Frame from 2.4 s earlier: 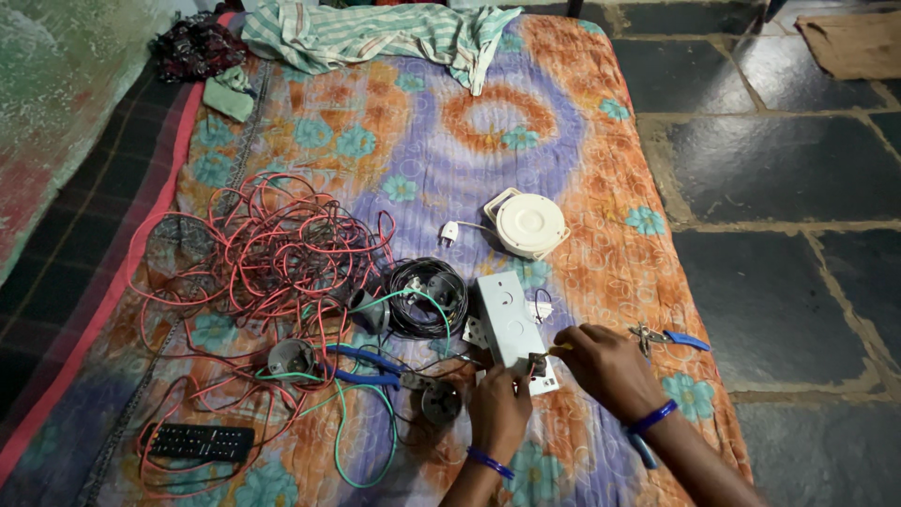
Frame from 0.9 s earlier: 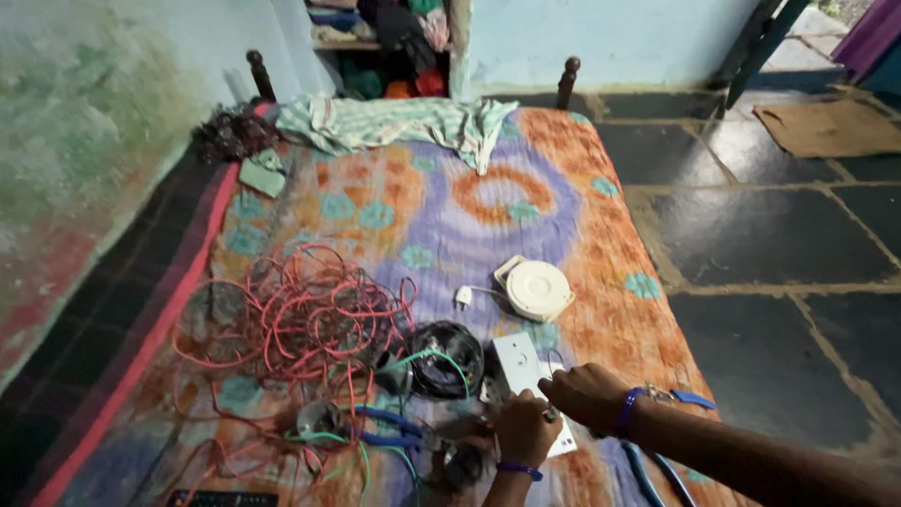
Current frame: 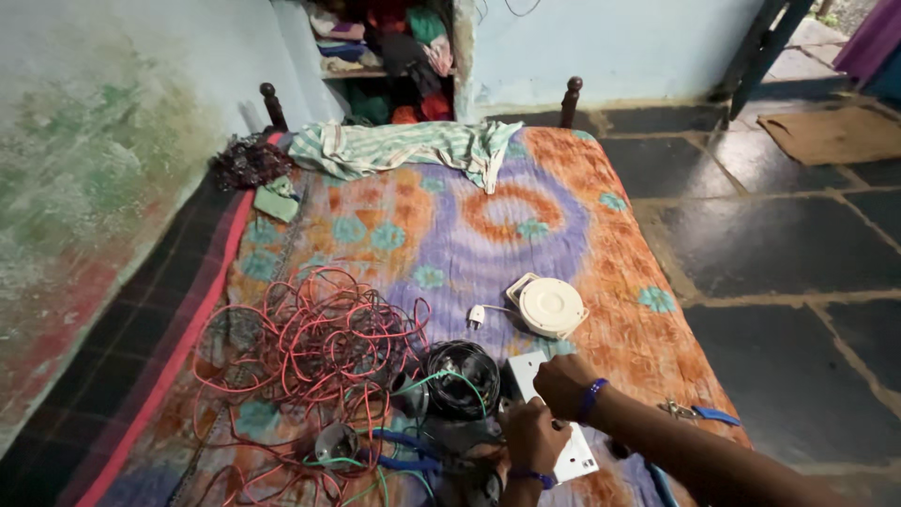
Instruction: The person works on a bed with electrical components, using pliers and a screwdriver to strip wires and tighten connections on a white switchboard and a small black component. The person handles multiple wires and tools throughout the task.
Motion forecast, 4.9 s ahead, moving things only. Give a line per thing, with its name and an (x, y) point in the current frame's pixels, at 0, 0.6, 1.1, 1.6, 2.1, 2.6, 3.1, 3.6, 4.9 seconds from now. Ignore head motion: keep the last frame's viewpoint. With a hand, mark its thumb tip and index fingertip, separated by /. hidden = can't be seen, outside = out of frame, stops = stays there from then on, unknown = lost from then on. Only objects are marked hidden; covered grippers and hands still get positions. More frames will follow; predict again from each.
right hand: (558, 410)/(560, 393) (566, 398)/(571, 387) (558, 393)/(564, 383) (562, 396)/(560, 390) (568, 397)/(574, 382) (578, 397)/(573, 392) (573, 404)/(573, 397) (568, 399)/(572, 391) (577, 404)/(580, 399)

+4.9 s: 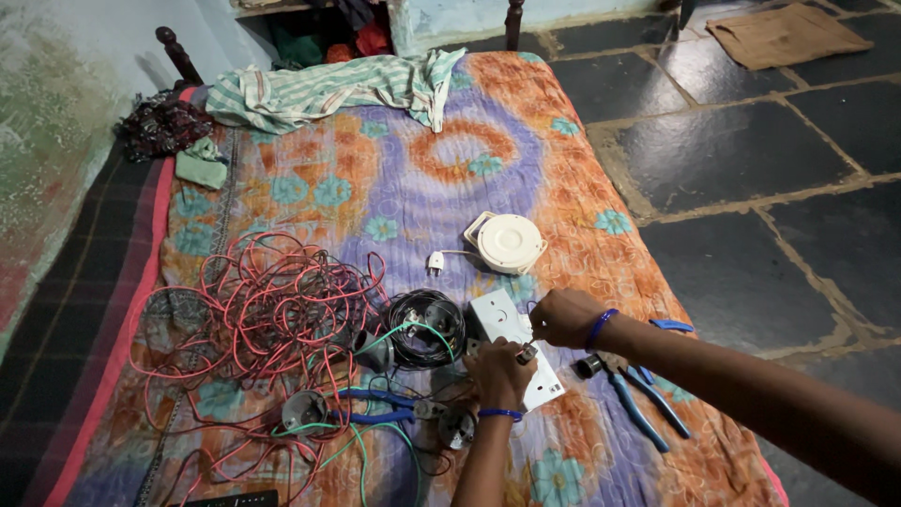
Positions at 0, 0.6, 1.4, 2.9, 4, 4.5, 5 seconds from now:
small black switch with red wire: (525, 355) (525, 355) (525, 354) (418, 261) (483, 314) stops
yellow screwdriver: (536, 335) (536, 335) (534, 336) (496, 262) (508, 278) stops
left hand: (531, 357)/(522, 357) (532, 356)/(522, 355) (529, 352)/(521, 350) (437, 246)/(423, 243) (470, 274)/(479, 278) stops
right hand: (538, 336)/(541, 331) (539, 336)/(542, 333) (533, 331)/(536, 325) (467, 252)/(460, 255) (477, 283)/(473, 283) (480, 286)/(484, 294) (480, 286)/(482, 290)

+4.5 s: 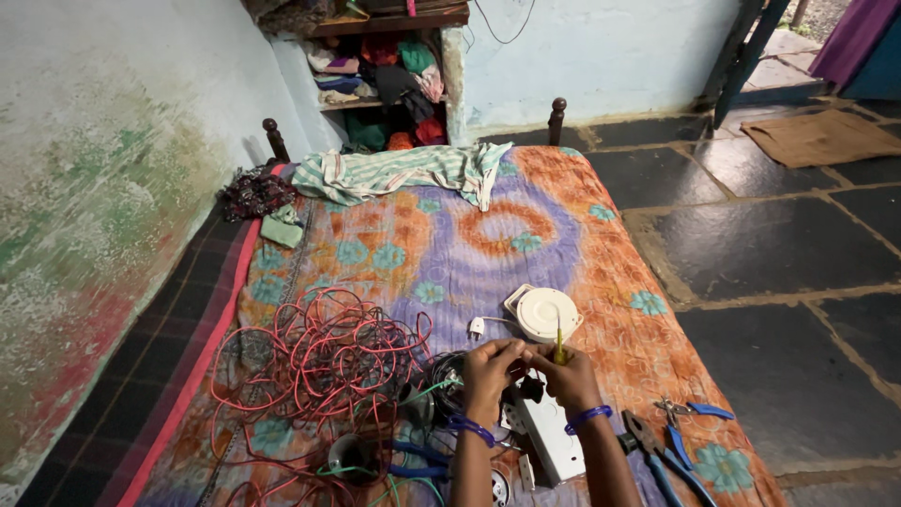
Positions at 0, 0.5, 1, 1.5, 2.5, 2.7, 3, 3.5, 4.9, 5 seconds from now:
small black switch with red wire: (531, 386) (533, 381) (525, 387) (519, 383) (518, 335) (516, 335) (511, 334) (508, 336) (519, 336) (519, 336)
yellow screwdriver: (559, 346) (558, 347) (551, 346) (555, 346) (592, 331) (589, 331) (577, 338) (587, 345) stops
left hand: (516, 343)/(521, 344) (516, 344)/(520, 345) (515, 342)/(519, 345) (514, 343)/(520, 346) (507, 346)/(510, 324) (504, 342)/(506, 321) (499, 335)/(500, 331) (491, 319)/(498, 331) (505, 312)/(507, 335) (506, 312)/(507, 336)
right hand: (526, 353)/(530, 361) (527, 353)/(528, 357) (526, 353)/(524, 358) (525, 350)/(523, 356) (564, 320)/(560, 319) (557, 320)/(553, 319) (540, 333)/(540, 319) (538, 340)/(539, 327) stops

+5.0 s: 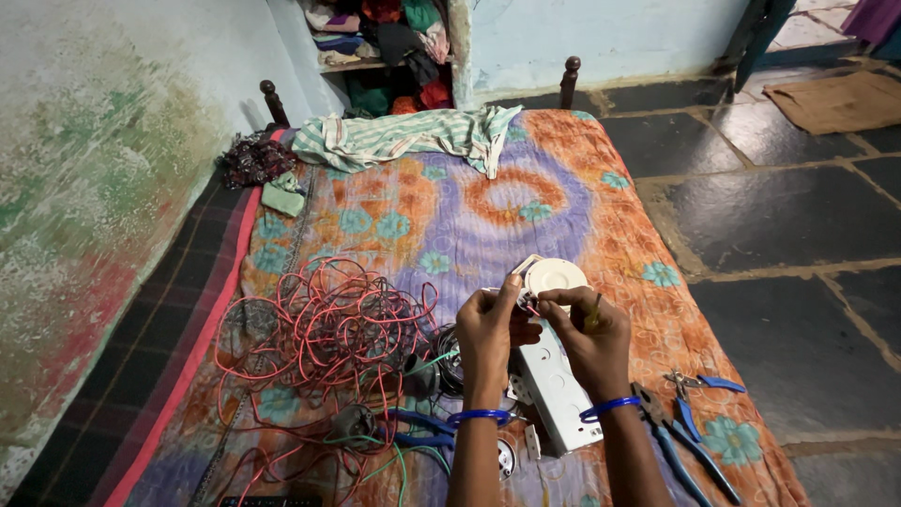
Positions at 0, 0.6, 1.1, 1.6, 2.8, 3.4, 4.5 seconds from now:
small black switch with red wire: (525, 303) (532, 302) (531, 304) (518, 310) (528, 325) (525, 298) (526, 294)
yellow screwdriver: (593, 315) (588, 318) (567, 320) (568, 324) (578, 288) (552, 325) (560, 320)
left hand: (512, 277)/(513, 302) (516, 282)/(518, 303) (522, 285)/(518, 301) (507, 289)/(504, 290) (526, 293)/(526, 293) (514, 293)/(517, 290) (518, 287)/(524, 289)

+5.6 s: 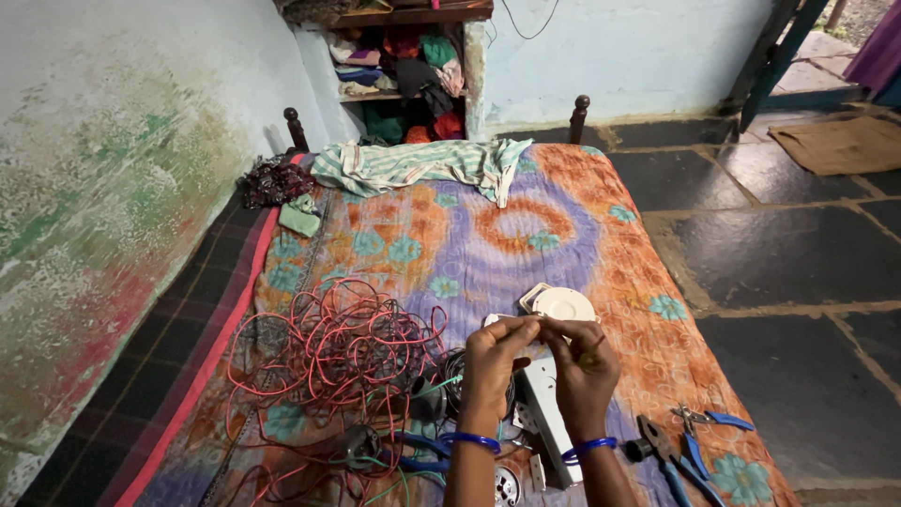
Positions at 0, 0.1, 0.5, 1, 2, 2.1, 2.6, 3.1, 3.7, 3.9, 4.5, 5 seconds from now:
small black switch with red wire: (522, 359) (528, 352) (535, 346) (527, 343) (513, 312) (514, 314) (533, 316) (541, 322) (551, 329) (553, 329) (550, 336) (564, 354)
yellow screwdriver: (588, 353) (589, 352) (593, 348) (577, 346) (593, 353) (592, 350) (597, 348) (603, 348) (607, 349) (609, 347) (607, 349) (610, 300)
left hand: (531, 326)/(537, 324) (532, 326)/(536, 322) (536, 326)/(534, 324) (523, 324)/(524, 326) (493, 315)/(508, 305) (494, 316)/(510, 311) (515, 310)/(529, 324) (530, 314)/(536, 327) (543, 319)/(553, 330) (543, 320)/(552, 330) (544, 319)/(544, 309) (557, 316)/(566, 311)
right hand: (547, 333)/(547, 323) (546, 334)/(545, 324) (550, 334)/(550, 324) (536, 336)/(538, 326) (547, 335)/(548, 327) (547, 336)/(547, 328) (550, 333)/(551, 327) (559, 331)/(562, 326) (564, 330)/(568, 331) (568, 327)/(570, 330) (566, 326)/(567, 322) (575, 313)/(569, 327)

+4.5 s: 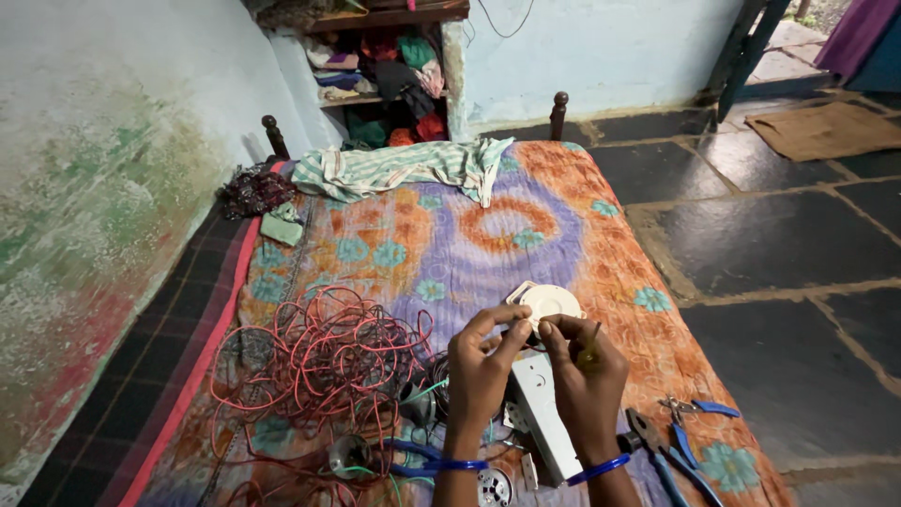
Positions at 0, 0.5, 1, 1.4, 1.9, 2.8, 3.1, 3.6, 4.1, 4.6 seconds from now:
small black switch with red wire: (532, 338) (547, 355) (526, 309) (530, 304) (523, 321) (514, 328) (519, 326) (509, 307) (511, 309) (516, 311)
yellow screwdriver: (588, 348) (590, 299) (559, 329) (542, 357) (573, 323) (573, 313) (588, 307) (592, 309) (591, 329) (593, 328)
left hand: (524, 321)/(525, 311) (537, 317)/(545, 313) (521, 290)/(523, 294) (519, 294)/(517, 310) (518, 299)/(518, 297) (514, 306)/(512, 305) (519, 307)/(519, 296) (501, 322)/(500, 295) (491, 308)/(500, 309) (496, 306)/(502, 318)
right hand: (547, 327)/(548, 323) (556, 314)/(551, 327) (531, 305)/(535, 294) (527, 314)/(531, 306) (531, 308)/(529, 305) (529, 312)/(526, 310) (540, 304)/(534, 311) (541, 304)/(537, 305) (535, 317)/(539, 306) (536, 322)/(537, 317)

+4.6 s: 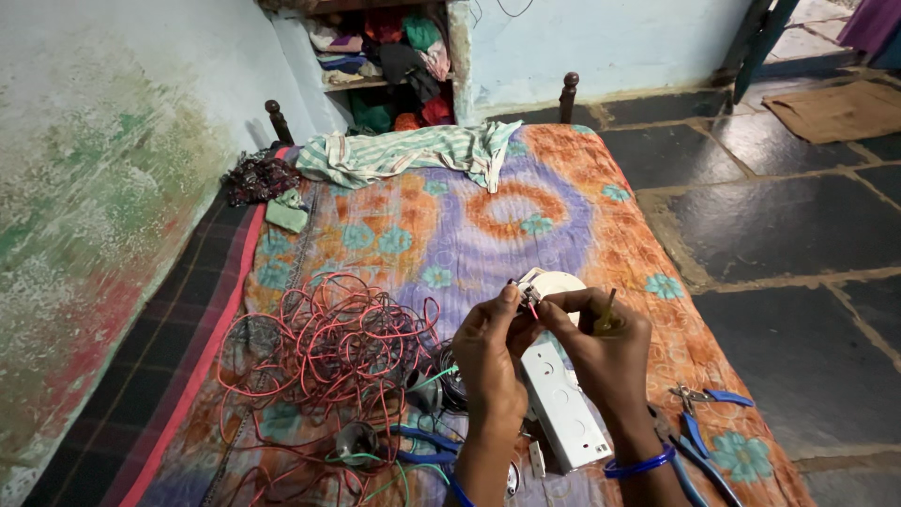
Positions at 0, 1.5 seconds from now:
left hand: (505, 290)/(512, 303) (536, 305)/(537, 300)

